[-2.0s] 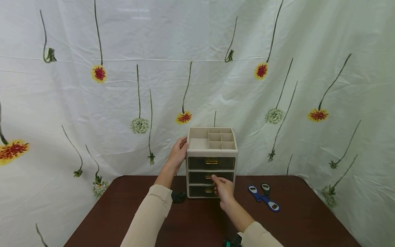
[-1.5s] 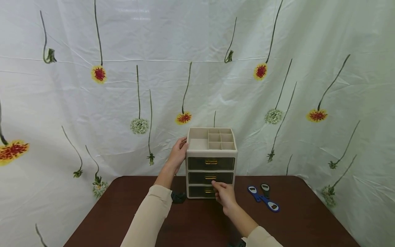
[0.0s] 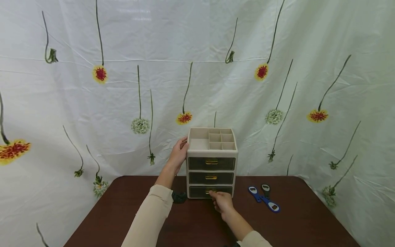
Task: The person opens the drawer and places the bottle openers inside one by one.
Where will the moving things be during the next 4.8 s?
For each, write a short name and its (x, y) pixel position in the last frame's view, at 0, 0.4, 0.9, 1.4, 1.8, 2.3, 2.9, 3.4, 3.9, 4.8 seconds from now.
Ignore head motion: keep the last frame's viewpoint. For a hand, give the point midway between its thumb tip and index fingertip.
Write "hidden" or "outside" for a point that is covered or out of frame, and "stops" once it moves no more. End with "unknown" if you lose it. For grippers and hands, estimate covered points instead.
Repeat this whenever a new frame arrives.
translucent dark drawer with gold handle: (210, 193) (211, 194) (211, 197) (211, 201) (211, 203) (211, 207) (212, 211) stops
right hand: (203, 194) (204, 196) (204, 198) (205, 202) (204, 205) (204, 209) (207, 215) (204, 218) (218, 207) (248, 191)

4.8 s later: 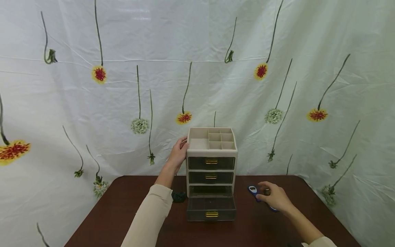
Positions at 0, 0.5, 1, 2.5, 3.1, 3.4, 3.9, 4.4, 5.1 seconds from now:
blue bottle opener: (272, 207) (272, 207) (271, 203) (223, 191) (204, 193) stops
right hand: (248, 190) (259, 196) (261, 202) (216, 193) (197, 192) (199, 190) (214, 185) (238, 177) (255, 178)

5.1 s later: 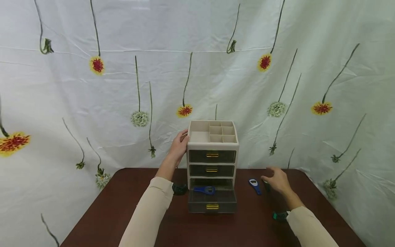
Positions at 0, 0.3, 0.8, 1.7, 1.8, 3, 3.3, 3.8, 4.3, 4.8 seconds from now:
black bottle opener: (267, 186) (267, 186) (267, 182) (268, 181) (268, 180) (231, 182) (215, 185) (205, 188) (202, 202) (202, 202)
right hand: (256, 172) (257, 177) (259, 181) (259, 179) (258, 179) (221, 182) (205, 184) (195, 186) (201, 181) (218, 175)

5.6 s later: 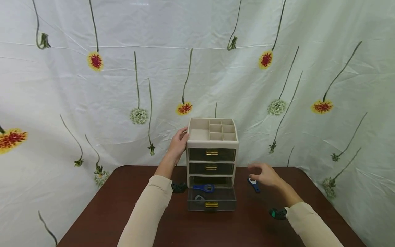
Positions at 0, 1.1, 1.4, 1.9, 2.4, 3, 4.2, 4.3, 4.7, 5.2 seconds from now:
blue bottle opener: (254, 184) (253, 182) (255, 183) (256, 183) (256, 181) (246, 183) (222, 191) stops
right hand: (239, 172) (244, 180) (245, 181) (246, 182) (246, 180) (234, 180) (212, 180) (211, 179) (207, 186) (202, 209)

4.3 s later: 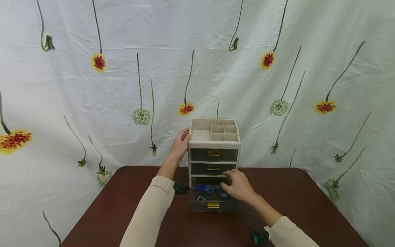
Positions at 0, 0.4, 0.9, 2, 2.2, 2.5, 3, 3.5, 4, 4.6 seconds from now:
translucent dark drawer with gold handle: (213, 203) (213, 203) (213, 203) (213, 200) (213, 199) (213, 197) (212, 192) (212, 188) (212, 184) hidden
right hand: (213, 180) (209, 187) (204, 209) (204, 202) (204, 200) (204, 199) (204, 193) (204, 188) (204, 184) unknown

